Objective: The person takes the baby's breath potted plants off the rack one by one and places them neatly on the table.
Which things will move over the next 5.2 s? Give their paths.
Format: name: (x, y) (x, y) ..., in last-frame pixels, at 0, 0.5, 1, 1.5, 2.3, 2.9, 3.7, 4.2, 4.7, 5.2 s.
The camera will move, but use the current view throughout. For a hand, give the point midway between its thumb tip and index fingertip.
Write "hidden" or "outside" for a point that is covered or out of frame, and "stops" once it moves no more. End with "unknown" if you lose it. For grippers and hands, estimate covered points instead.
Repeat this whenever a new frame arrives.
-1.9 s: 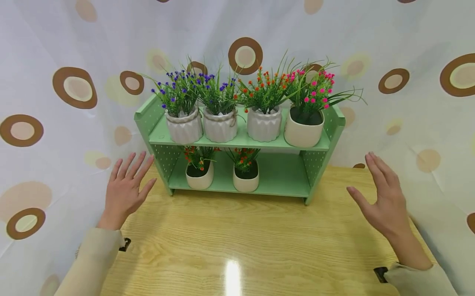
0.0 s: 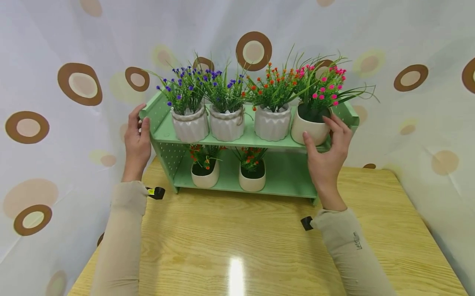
pink-flowered plant in smooth cream pot: (312, 116) (313, 116) (314, 117) (316, 119) (325, 130) (334, 146) (378, 170) (385, 169) (370, 175) (357, 184)
right hand: (316, 126) (316, 127) (317, 128) (320, 133) (329, 148) (340, 166) (382, 189) (388, 186) (373, 188) (361, 191)

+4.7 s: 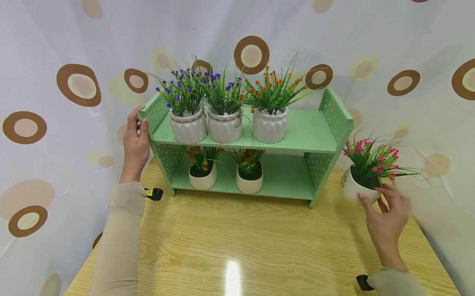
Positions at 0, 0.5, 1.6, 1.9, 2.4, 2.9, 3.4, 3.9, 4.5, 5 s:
pink-flowered plant in smooth cream pot: (364, 176) (352, 184) (338, 188) (338, 188) (342, 184) stops
right hand: (368, 190) (357, 193) (344, 199) (344, 199) (357, 189) (353, 163) (298, 134) (281, 118) stops

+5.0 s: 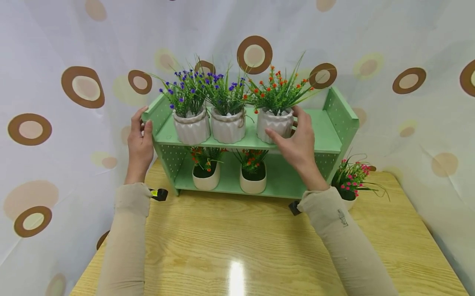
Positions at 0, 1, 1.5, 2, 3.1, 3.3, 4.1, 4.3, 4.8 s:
orange-flowered plant in ribbed white pot: (275, 113) (301, 128) (333, 152) (378, 163) (403, 173) (399, 177) (387, 189) (387, 189) (380, 192)
right hand: (282, 119) (307, 138) (337, 159) (382, 172) (404, 178) (400, 182) (390, 191) (389, 191) (381, 193)

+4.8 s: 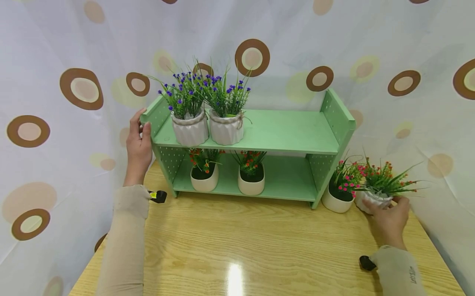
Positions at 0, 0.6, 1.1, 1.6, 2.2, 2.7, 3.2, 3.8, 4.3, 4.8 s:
purple-flowered plant in ribbed white pot: (226, 115) (226, 115) (226, 115) (226, 115) (226, 115) (225, 115) (228, 115) (239, 113) (246, 121) (264, 141)
right hand: (378, 194) (377, 194) (399, 189) (343, 159) (247, 117) (238, 118) (238, 120) (249, 120) (256, 130) (276, 149)

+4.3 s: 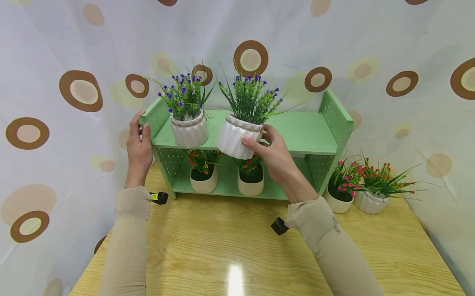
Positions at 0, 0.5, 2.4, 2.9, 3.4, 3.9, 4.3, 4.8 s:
purple-flowered plant in ribbed white pot: (245, 122) (263, 142) (365, 213) (369, 218) (366, 219) (361, 220) (354, 220) (348, 222)
right hand: (255, 131) (274, 150) (365, 219) (365, 222) (362, 220) (362, 220) (355, 220) (346, 223)

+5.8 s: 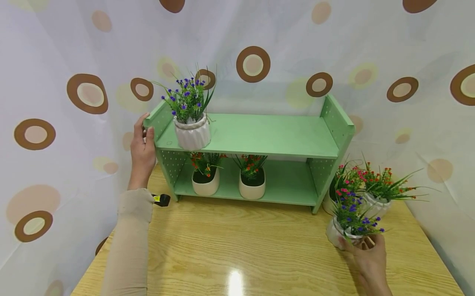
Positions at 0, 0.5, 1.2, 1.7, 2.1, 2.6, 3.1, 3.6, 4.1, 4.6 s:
purple-flowered plant in ribbed white pot: (191, 121) (191, 121) (191, 121) (191, 121) (191, 121) (198, 120) (212, 114) (221, 117) (239, 127) (277, 146)
right hand: (354, 225) (355, 203) (241, 138) (205, 128) (204, 127) (211, 129) (224, 125) (232, 129) (250, 141) (286, 159)

